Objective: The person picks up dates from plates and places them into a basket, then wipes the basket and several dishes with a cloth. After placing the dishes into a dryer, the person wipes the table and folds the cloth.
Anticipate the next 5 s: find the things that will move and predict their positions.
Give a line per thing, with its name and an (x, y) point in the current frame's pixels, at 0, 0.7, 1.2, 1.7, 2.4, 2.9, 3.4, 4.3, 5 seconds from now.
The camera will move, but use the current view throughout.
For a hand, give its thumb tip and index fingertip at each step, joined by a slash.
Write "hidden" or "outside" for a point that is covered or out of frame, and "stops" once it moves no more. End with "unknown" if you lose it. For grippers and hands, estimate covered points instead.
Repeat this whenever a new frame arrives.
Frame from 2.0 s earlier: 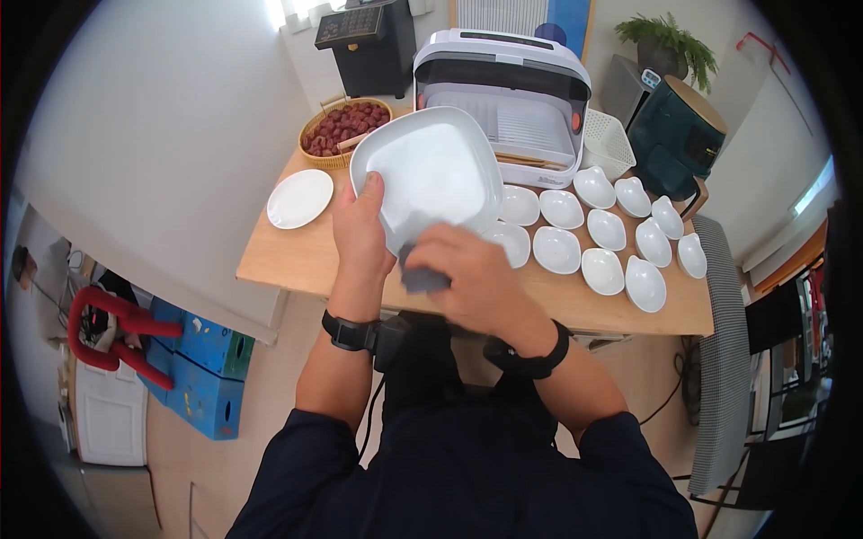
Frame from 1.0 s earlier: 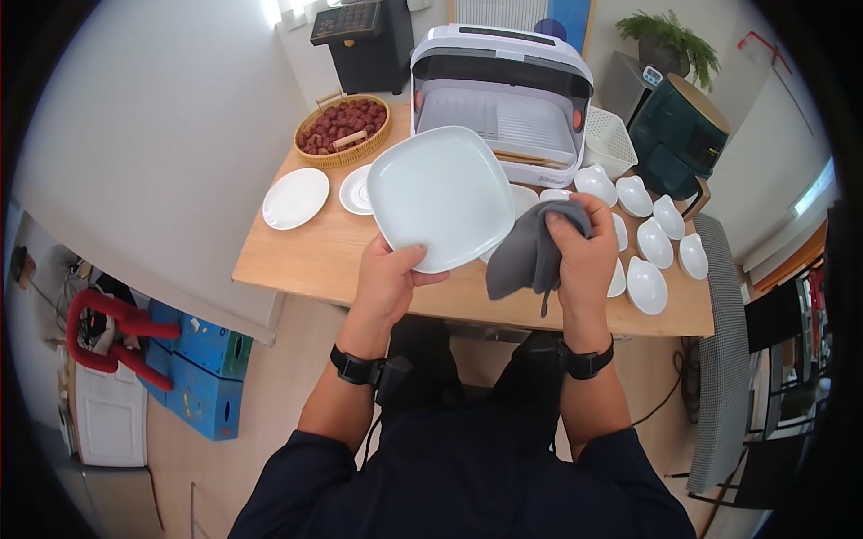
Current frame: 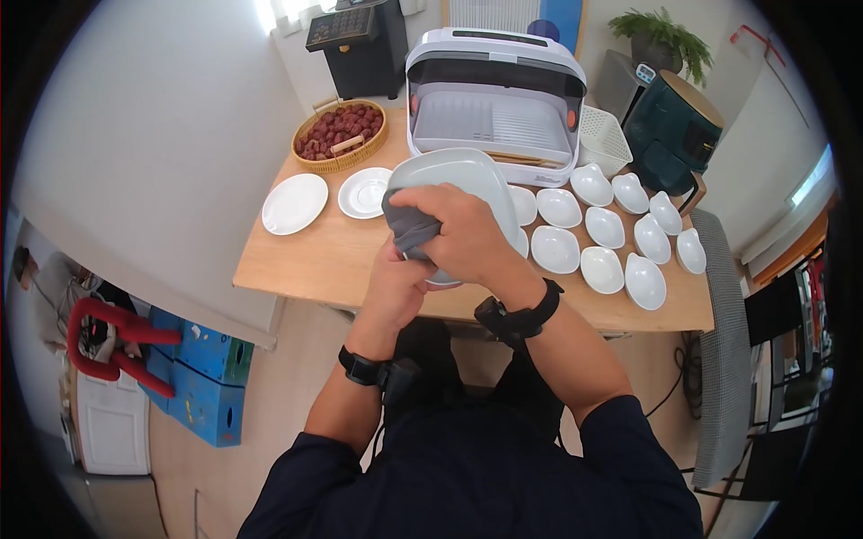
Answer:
pale blue square plate: (456, 202) (423, 212) (449, 178) (476, 99) (463, 77) (459, 81) (468, 79) (432, 96) (432, 96)
gray cloth: (410, 224) (485, 213) (474, 302) (526, 319) (530, 319) stops
left hand: (431, 264)/(433, 221) (368, 213)/(406, 201) (401, 186)/(406, 176) (443, 115)/(442, 104) (432, 103)/(424, 91) (432, 108)/(420, 97) (445, 104)/(422, 106) (348, 210)/(341, 219) (281, 219)/(277, 225)
right hand: (420, 227)/(406, 200) (491, 222)/(484, 218) (469, 288)/(453, 273) (534, 314)/(521, 290) (535, 315)/(522, 293) (535, 313)/(523, 293) (533, 316)/(521, 294) (536, 313)/(528, 293) (542, 308)/(533, 285)

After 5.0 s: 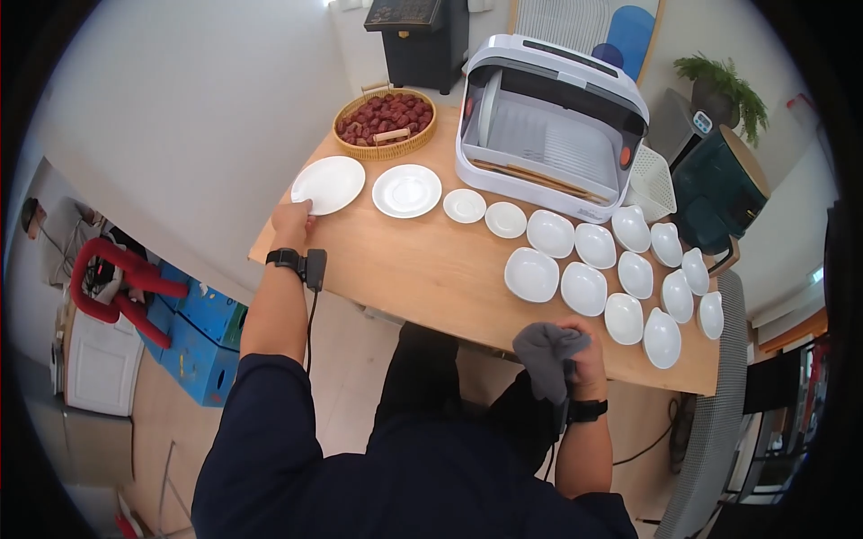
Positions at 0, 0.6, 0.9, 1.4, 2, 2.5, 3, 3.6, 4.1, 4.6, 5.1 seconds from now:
gray cloth: (547, 354) (540, 333) (520, 255) (510, 360) (467, 318) (461, 248) (513, 266) (557, 243) (483, 145) (441, 192) (512, 256)
round white plate: (328, 185) (368, 213) (471, 253) (478, 237) (484, 240) (495, 258) (471, 246) (481, 162) (483, 177) (473, 162) (536, 185)
left hand: (309, 199)/(304, 204) (335, 228)/(347, 222) (436, 257)/(449, 243) (423, 219)/(449, 215) (421, 215)/(451, 214) (420, 231)/(463, 225) (420, 220)/(442, 216) (427, 143)/(448, 140) (506, 167)/(525, 165) (487, 178)/(518, 181) (504, 157)/(517, 175)
right hand: (560, 349)/(556, 323) (550, 329)/(551, 296) (526, 262)/(530, 227) (518, 356)/(505, 330) (478, 321)/(464, 307) (471, 256)/(464, 228) (518, 278)/(509, 262) (557, 244)/(555, 216) (488, 169)/(488, 130) (449, 225)/(434, 179) (539, 175)/(532, 166)

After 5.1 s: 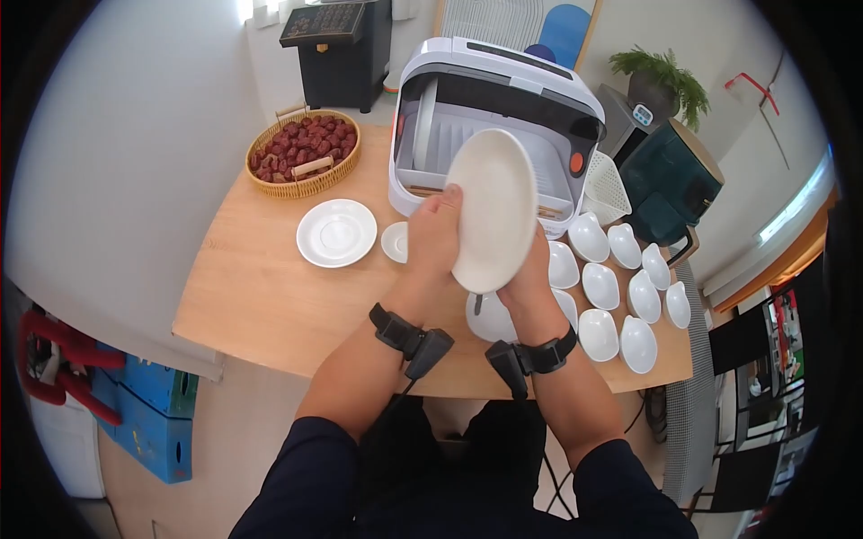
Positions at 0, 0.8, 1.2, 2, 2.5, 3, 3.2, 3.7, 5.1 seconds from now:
gray cloth: (479, 302) (569, 223) (480, 251) (489, 265) (537, 233) (464, 228) (504, 261) (521, 227) (448, 171)
round white plate: (491, 210) (495, 202) (488, 190) (500, 193) (500, 198) (509, 195) (483, 189) (495, 169) (432, 125)
left hand: (455, 183)/(470, 203) (443, 179)/(476, 173) (438, 186)/(476, 180) (440, 187)/(486, 180) (446, 186)/(482, 174) (434, 193)/(489, 189) (417, 175)/(461, 163) (425, 178)/(476, 169) (430, 204)/(449, 226)
right hand: (502, 203)/(489, 191) (553, 211)/(555, 196) (485, 271)/(476, 246) (499, 275)/(491, 258) (550, 247)/(543, 221) (491, 232)/(478, 208) (513, 270)/(511, 246) (516, 235)/(526, 223) (438, 143)/(445, 146)

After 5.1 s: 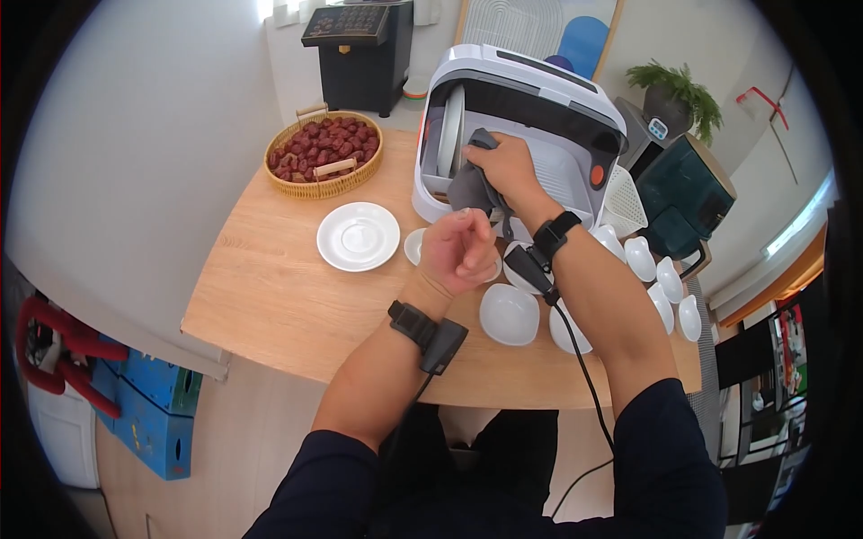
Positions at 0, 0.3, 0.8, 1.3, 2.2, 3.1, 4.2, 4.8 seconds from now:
gray cloth: (475, 178) (545, 216) (615, 345) (617, 320) (516, 233) (512, 251) (547, 223) (546, 224)
white saucer with center ring: (357, 236) (357, 236) (357, 236) (348, 241) (534, 221) (527, 227) (529, 239) (541, 251)
left hand: (462, 210)/(482, 233) (463, 216)/(484, 243) (335, 203)/(320, 210) (318, 239)/(314, 237) (492, 209)/(510, 198) (473, 198)/(517, 201) (492, 199)/(530, 202) (505, 207)/(539, 212)
right hand: (466, 150)/(472, 153) (561, 177)/(565, 165) (641, 319)/(635, 301) (642, 293)/(635, 275) (505, 264)/(517, 228) (516, 275)/(516, 260) (549, 244)/(550, 229) (549, 248)/(550, 231)

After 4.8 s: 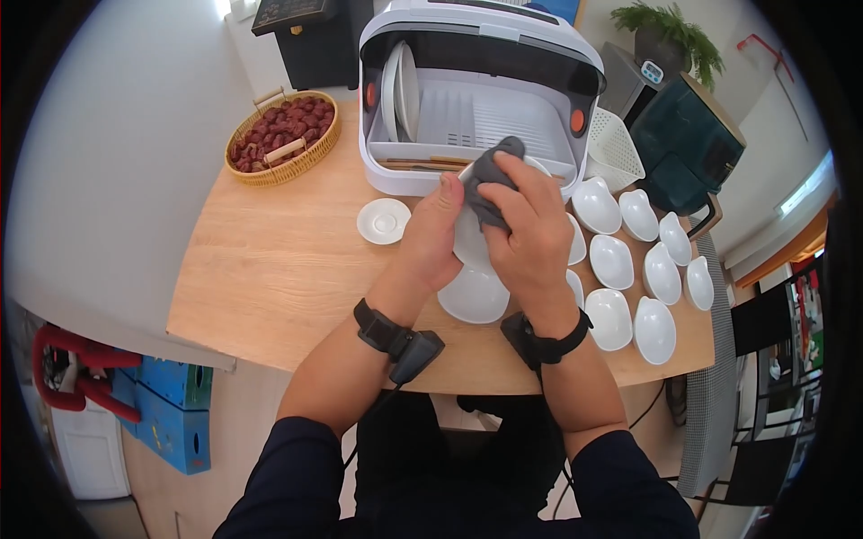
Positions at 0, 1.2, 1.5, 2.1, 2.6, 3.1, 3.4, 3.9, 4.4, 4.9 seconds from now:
gray cloth: (491, 181) (497, 186) (451, 217) (558, 202) (522, 193) (546, 209) (474, 222) (509, 207) (429, 239) (474, 238)
white saucer with center ring: (496, 214) (475, 191) (489, 196) (480, 184) (450, 168) (431, 158) (431, 190) (439, 229) (428, 205) (429, 180)
left hand: (436, 167)/(491, 167) (407, 156)/(467, 150) (414, 169)/(467, 170) (426, 157)/(452, 146) (411, 157)/(420, 146) (383, 148)/(395, 133) (424, 165)/(461, 156) (441, 199)/(488, 193) (449, 207)/(464, 175) (399, 157)/(416, 163)
right hand: (500, 209)/(494, 189) (499, 217)/(493, 200) (466, 246)/(456, 234) (539, 177)/(541, 158) (513, 200)/(516, 171) (545, 202)/(544, 172) (459, 258)/(470, 207) (484, 228)/(512, 165) (433, 274)/(418, 238) (449, 229)/(455, 192)

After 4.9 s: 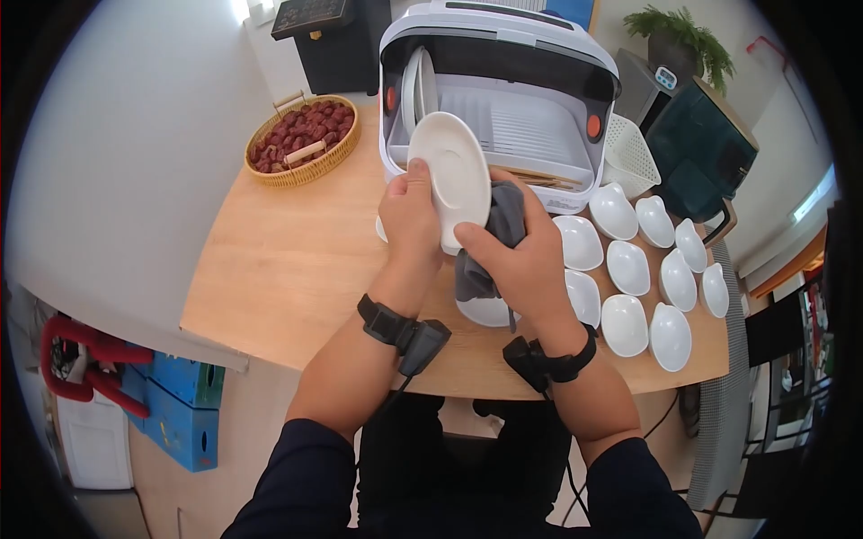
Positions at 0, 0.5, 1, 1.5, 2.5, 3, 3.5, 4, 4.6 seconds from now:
gray cloth: (494, 237) (584, 186) (510, 197) (504, 225) (457, 131) (503, 150) (552, 223) (525, 216) (517, 206)
white saucer with center ring: (449, 181) (490, 175) (506, 215) (483, 170) (439, 102) stops
small white sauce dish: (382, 229) (382, 229) (382, 229) (382, 229) (382, 229) (382, 229) (382, 229) (413, 204) (481, 194)
left hand: (419, 159)/(436, 166) (458, 167)/(479, 161) (468, 176)/(502, 180) (438, 156)/(470, 151) (392, 159)/(407, 165) (368, 152)/(379, 155) (383, 199)/(381, 199) (384, 188)/(383, 189) (439, 163)/(489, 168)
right hand: (469, 228)/(475, 192) (569, 178)/(589, 153) (514, 203)/(510, 183) (513, 231)/(510, 223) (437, 106)/(449, 112) (485, 116)/(488, 110) (571, 185)/(550, 163) (532, 193)/(515, 170) (515, 195)/(523, 164)

